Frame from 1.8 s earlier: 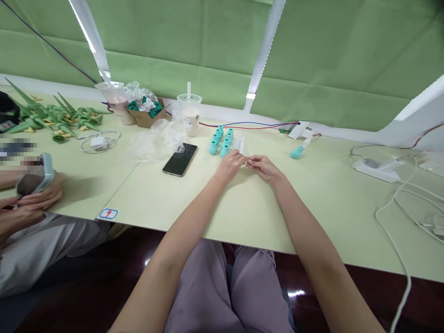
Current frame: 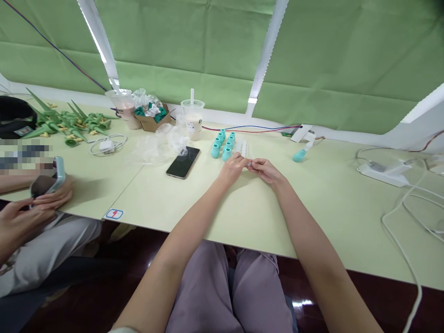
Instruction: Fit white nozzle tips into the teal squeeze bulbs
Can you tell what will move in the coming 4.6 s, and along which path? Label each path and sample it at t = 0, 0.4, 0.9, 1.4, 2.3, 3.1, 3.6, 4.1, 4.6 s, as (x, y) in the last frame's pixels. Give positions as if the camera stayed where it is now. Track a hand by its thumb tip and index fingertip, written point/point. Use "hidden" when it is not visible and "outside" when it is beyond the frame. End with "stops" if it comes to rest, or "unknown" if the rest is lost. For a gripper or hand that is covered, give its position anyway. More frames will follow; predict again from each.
black smartphone: (183, 162) (183, 162) (183, 162) (183, 162) (186, 158) (191, 172) stops
small white plastic cap: (249, 165) (249, 166) (249, 165) (248, 165) (262, 150) (257, 152) stops
left hand: (247, 162)/(247, 165) (246, 163)/(249, 164) (247, 164)/(248, 166) (246, 164)/(247, 165) (196, 160)/(183, 151) (193, 166)/(185, 153) (183, 176)/(186, 170) (185, 175)/(187, 168) (185, 174)/(185, 165)
right hand: (251, 165)/(250, 163) (249, 165)/(250, 163) (250, 166)/(250, 164) (249, 164)/(248, 162) (265, 152)/(264, 149) (259, 154)/(257, 150) stops

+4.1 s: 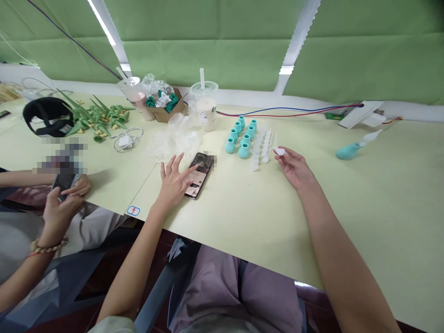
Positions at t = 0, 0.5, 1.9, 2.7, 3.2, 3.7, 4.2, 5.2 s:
black smartphone: (198, 175) (198, 175) (199, 169) (198, 153) stops
small white plastic cap: (280, 152) (279, 151) (280, 150) (274, 156) (269, 156) (278, 163) (277, 159) (281, 165)
left hand: (194, 178)/(196, 168) (193, 178)/(194, 165) (201, 187)/(186, 164) (281, 160)/(274, 148) (269, 157)/(271, 152) (276, 164)/(278, 159) (277, 163)/(277, 156) (280, 166)/(279, 159)
right hand: (282, 154)/(280, 148) (282, 154)/(279, 147) (284, 153)/(281, 146) (279, 155)/(277, 154) (272, 155)/(271, 155) (279, 163)/(278, 161) (296, 157)/(295, 157) (281, 165)/(281, 163)

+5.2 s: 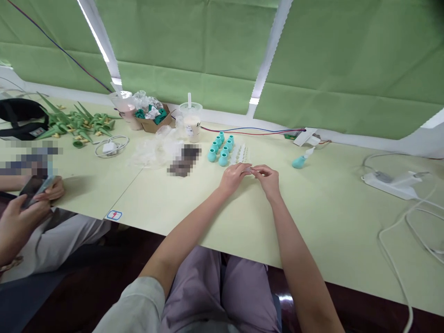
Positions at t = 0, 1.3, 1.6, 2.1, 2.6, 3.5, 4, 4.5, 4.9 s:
left hand: (251, 171)/(250, 166) (253, 173)/(253, 169) (254, 174)/(253, 171) stops

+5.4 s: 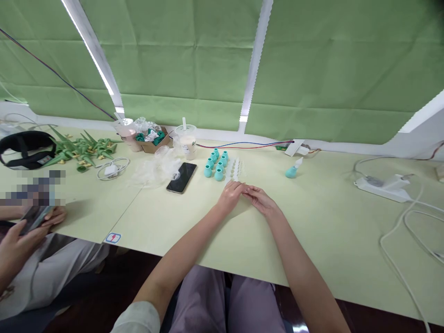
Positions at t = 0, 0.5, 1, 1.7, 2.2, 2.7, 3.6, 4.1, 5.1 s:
small white plastic cap: (245, 190) (243, 186) (247, 183) (257, 176) (256, 176) (256, 176) (252, 182) stops
left hand: (245, 189)/(248, 189) (244, 186)/(245, 185) (245, 185)/(243, 180) (220, 174)/(215, 166) (221, 173)/(219, 170) (224, 172)/(222, 168) (222, 175)/(220, 171) (223, 176)/(220, 171) (233, 186)/(229, 178)
right hand: (245, 189)/(246, 189) (247, 185)/(246, 184) (251, 183)/(244, 182) (260, 176)/(258, 176) (258, 177)/(258, 177) (260, 177)/(257, 175) (252, 186)/(251, 184) stops

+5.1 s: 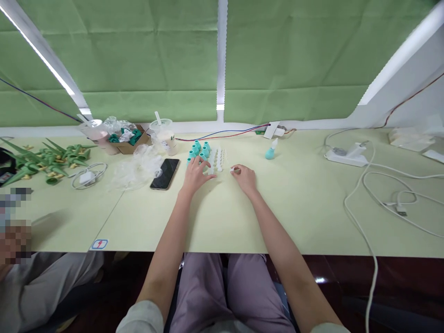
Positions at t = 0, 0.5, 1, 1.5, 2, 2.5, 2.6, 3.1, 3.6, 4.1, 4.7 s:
small white plastic cap: (232, 169) (232, 169) (231, 166) (230, 169) (229, 170) (229, 173) (229, 173) (226, 171) (219, 168) (218, 168) (227, 172)
translucent white nozzle tip: (212, 174) (216, 172) (224, 167) (224, 169) (225, 170) (225, 173) (225, 173) (221, 172) (214, 166) (213, 165) (222, 170)
left hand: (216, 175)/(211, 168) (219, 174)/(218, 168) (225, 171)/(224, 161) (224, 172)/(223, 168) (226, 172)/(224, 169) (226, 174)/(225, 171) (225, 175)/(226, 173) (226, 177)/(227, 168) (213, 162)/(215, 161) (208, 160)/(213, 160) (223, 169)/(226, 168)

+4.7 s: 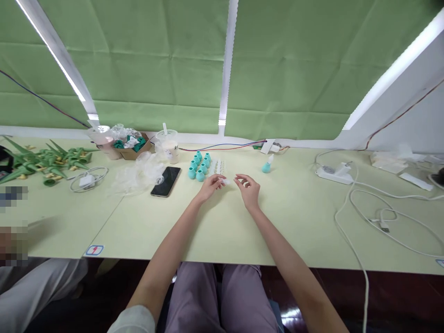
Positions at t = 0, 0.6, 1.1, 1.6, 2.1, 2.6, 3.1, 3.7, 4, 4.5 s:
left hand: (224, 179)/(226, 179) (228, 183)/(229, 182) (229, 184)/(229, 183) stops
right hand: (236, 178)/(236, 174) (230, 184)/(229, 182) (232, 184)/(229, 183) (231, 185)/(228, 184) (230, 185)/(227, 180) stops

